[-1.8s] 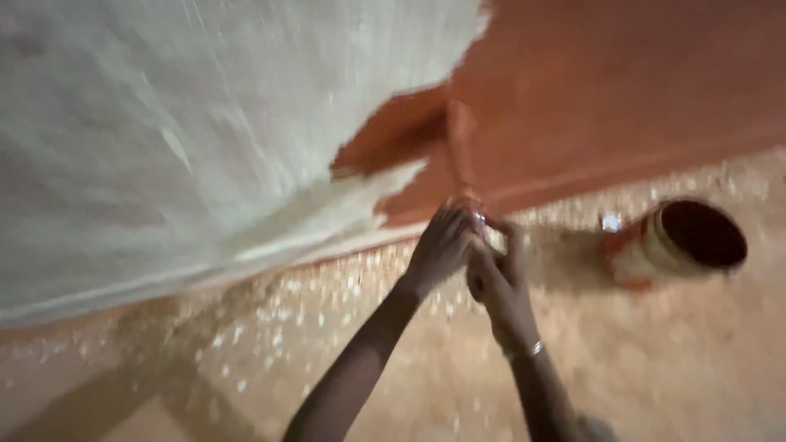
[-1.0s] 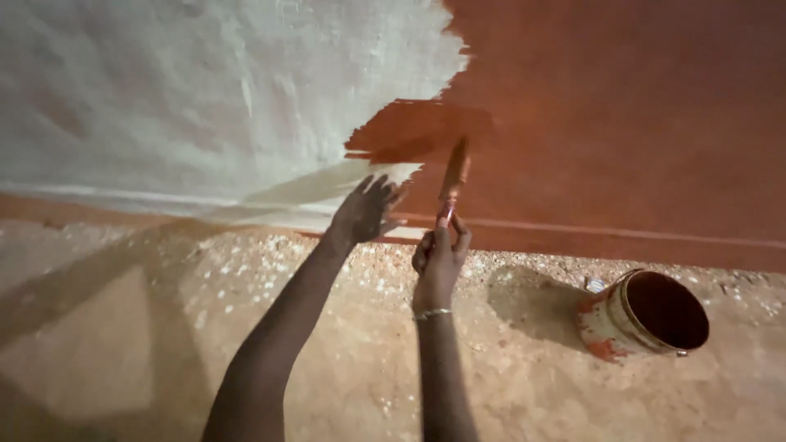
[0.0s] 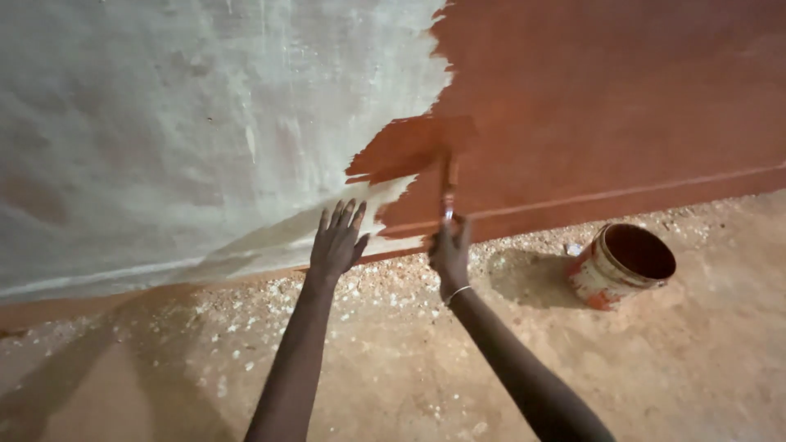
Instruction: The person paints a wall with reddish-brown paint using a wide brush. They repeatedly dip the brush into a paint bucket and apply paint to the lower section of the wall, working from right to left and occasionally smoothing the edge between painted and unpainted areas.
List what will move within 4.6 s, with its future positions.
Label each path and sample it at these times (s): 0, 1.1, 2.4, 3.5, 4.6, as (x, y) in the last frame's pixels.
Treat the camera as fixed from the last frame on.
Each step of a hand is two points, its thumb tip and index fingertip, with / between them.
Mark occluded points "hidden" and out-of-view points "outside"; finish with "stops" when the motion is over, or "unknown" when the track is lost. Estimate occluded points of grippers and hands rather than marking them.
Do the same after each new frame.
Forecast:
wide paintbrush: (450, 190) (434, 174) (349, 188) (424, 175) (455, 176)
left hand: (367, 234)/(360, 201) (371, 228)/(369, 208) (357, 220)/(345, 200) (361, 224)/(349, 199) (382, 236)/(373, 213)
right hand: (440, 223)/(441, 217) (435, 214)/(438, 207) (393, 221)/(391, 208) (435, 207)/(434, 202) (461, 219)/(463, 207)

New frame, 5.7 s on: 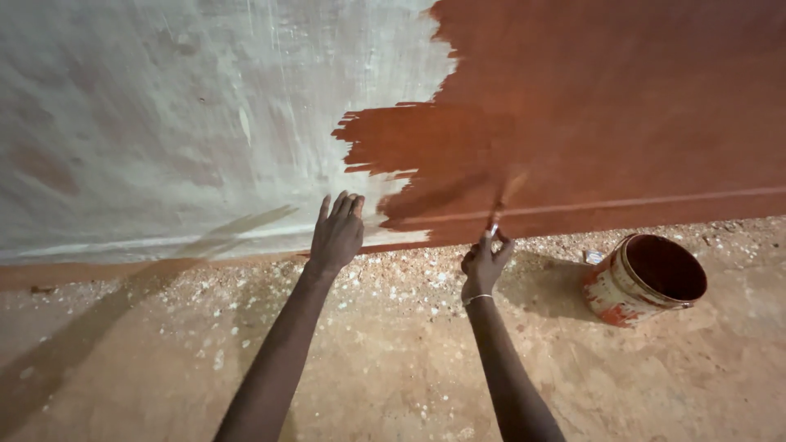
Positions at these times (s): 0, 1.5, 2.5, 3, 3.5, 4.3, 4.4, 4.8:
wide paintbrush: (501, 205) (533, 200) (523, 173) (486, 159) (445, 171) (463, 155) (372, 175) (480, 160)
left hand: (359, 217)/(359, 195) (415, 213)/(413, 179) (426, 222)/(422, 191) (419, 223)/(417, 190) (405, 222)/(404, 188) (379, 218)/(374, 186) stops
right hand: (479, 230)/(485, 229) (531, 226)/(532, 222) (530, 206)/(528, 201) (503, 203)/(501, 195) (469, 209)/(470, 197) (448, 195)/(455, 188) (410, 207)/(409, 196) (460, 195)/(468, 190)

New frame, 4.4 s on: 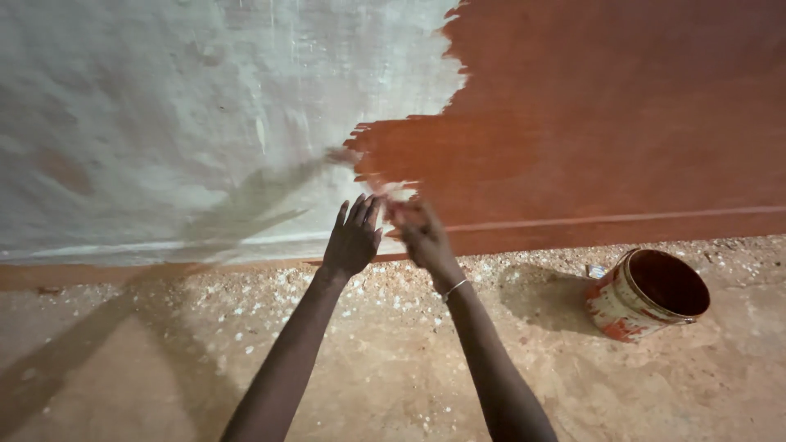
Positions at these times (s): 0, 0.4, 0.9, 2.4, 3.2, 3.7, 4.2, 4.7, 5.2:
wide paintbrush: (375, 184) (480, 170) (502, 170) (432, 167) (474, 168) (545, 174) (565, 172) (513, 192) (443, 227)
left hand: (380, 228)/(375, 196) (376, 227)/(372, 196) (373, 228)/(370, 196) (382, 236)/(380, 204) (384, 238)/(385, 207) (385, 240)/(385, 206) (397, 245)/(398, 216) (420, 250)/(421, 223) (411, 230)/(410, 202)
right hand: (411, 216)/(411, 205) (460, 204)/(468, 200) (473, 200)/(483, 197) (444, 206)/(449, 193) (455, 204)/(464, 198) (519, 202)/(528, 201) (551, 201)/(554, 199) (527, 229)/(528, 222) (474, 255)/(473, 249)

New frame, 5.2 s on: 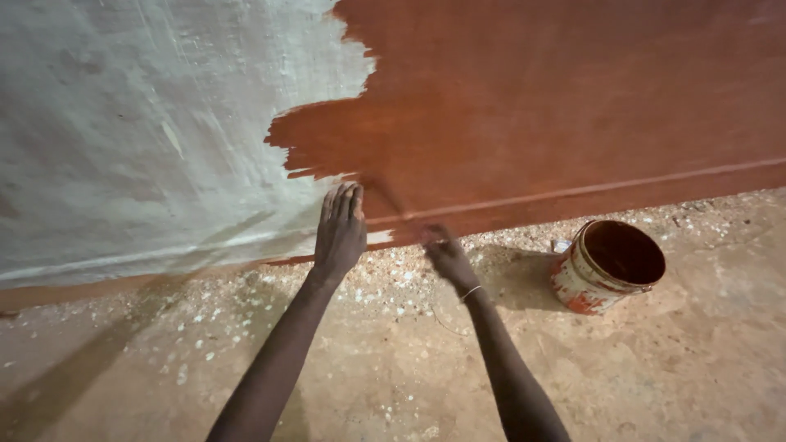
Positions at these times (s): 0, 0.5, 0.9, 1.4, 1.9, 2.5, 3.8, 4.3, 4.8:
wide paintbrush: (399, 211) (380, 228) (479, 199) (494, 207) (479, 208) (543, 194) (408, 141) (581, 117) (652, 243)
left hand: (361, 219)/(357, 189) (357, 215)/(353, 186) (356, 218)/(351, 189) (355, 217)/(349, 189) (354, 215)/(348, 186) (361, 214)/(356, 186) (383, 220)/(376, 196) (389, 221)/(385, 210) (492, 260)/(487, 260)
right hand: (432, 238)/(433, 231) (407, 248)/(409, 237) (461, 228)/(468, 225) (464, 232)/(473, 229) (459, 238)/(468, 234) (520, 221)/(532, 218) (434, 193)/(435, 182) (563, 161)/(576, 154) (700, 241)/(705, 245)

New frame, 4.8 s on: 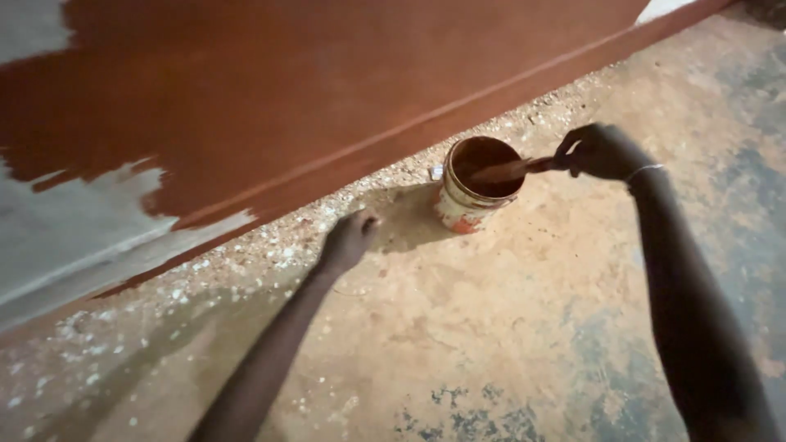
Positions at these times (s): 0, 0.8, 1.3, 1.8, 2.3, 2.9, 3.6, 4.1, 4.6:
wide paintbrush: (516, 168) (495, 199) (473, 227) (497, 209) (538, 208) (520, 200) (547, 205) (533, 186) (537, 206)
paint-stained bucket: (478, 184) (486, 196) (466, 213) (465, 212) (467, 212) (470, 210) (470, 205) stops
left hand: (378, 224)/(374, 225) (464, 204)/(452, 209) (443, 226)/(433, 236) (441, 227)/(433, 232) (445, 226)/(438, 231) (450, 223)/(441, 229) stops
right hand: (552, 158)/(557, 160) (500, 201)/(514, 194) (484, 226)/(489, 210) (515, 209)/(525, 205) (584, 205)/(581, 200) (569, 190)/(577, 208) (598, 195)/(613, 203) (590, 187)/(578, 183) (588, 197)/(587, 191)

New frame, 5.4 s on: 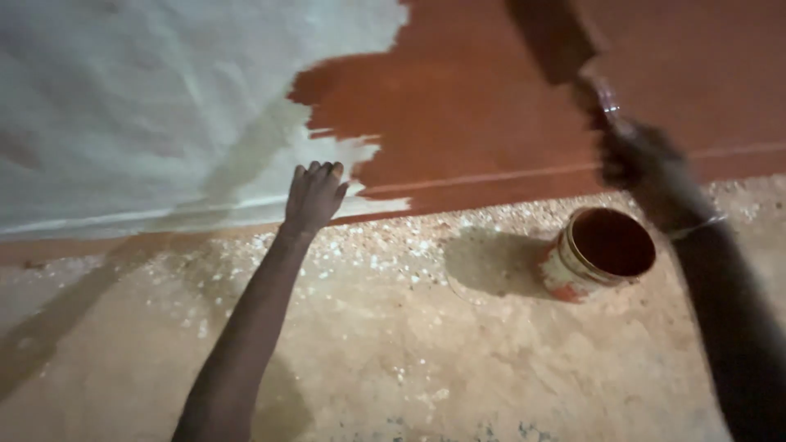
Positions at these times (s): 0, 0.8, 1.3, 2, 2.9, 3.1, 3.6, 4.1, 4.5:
wide paintbrush: (575, 61) (363, 116) (410, 61) (265, 68) (358, 41) (355, 37) (383, 40) (307, 42) (198, 82)
left hand: (346, 183)/(337, 170) (274, 175)/(255, 146) (282, 177)/(269, 151) (284, 177)/(270, 150) (284, 179)/(269, 154) (284, 181)/(270, 155) stops
right hand: (618, 132)/(598, 132) (367, 158)/(364, 163) (385, 111)/(393, 111) (301, 124)/(301, 103) (347, 89)/(357, 78) (339, 88)/(351, 80) (350, 93)/(369, 78) (316, 103)/(325, 89) (264, 125)/(265, 106)

